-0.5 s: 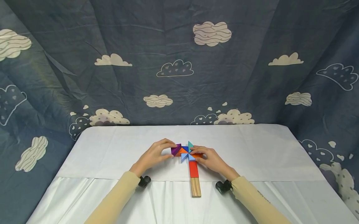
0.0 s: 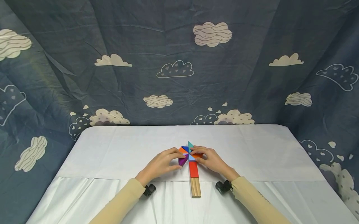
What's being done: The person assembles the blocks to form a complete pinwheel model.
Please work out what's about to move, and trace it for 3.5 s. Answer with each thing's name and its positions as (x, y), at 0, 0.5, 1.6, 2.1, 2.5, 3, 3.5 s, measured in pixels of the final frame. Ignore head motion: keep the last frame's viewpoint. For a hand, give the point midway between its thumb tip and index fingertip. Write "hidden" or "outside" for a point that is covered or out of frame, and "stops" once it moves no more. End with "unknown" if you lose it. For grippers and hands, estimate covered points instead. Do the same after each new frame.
left hand: (188, 162) (190, 165) (187, 170) (188, 170) (190, 170) (191, 169) (190, 165)

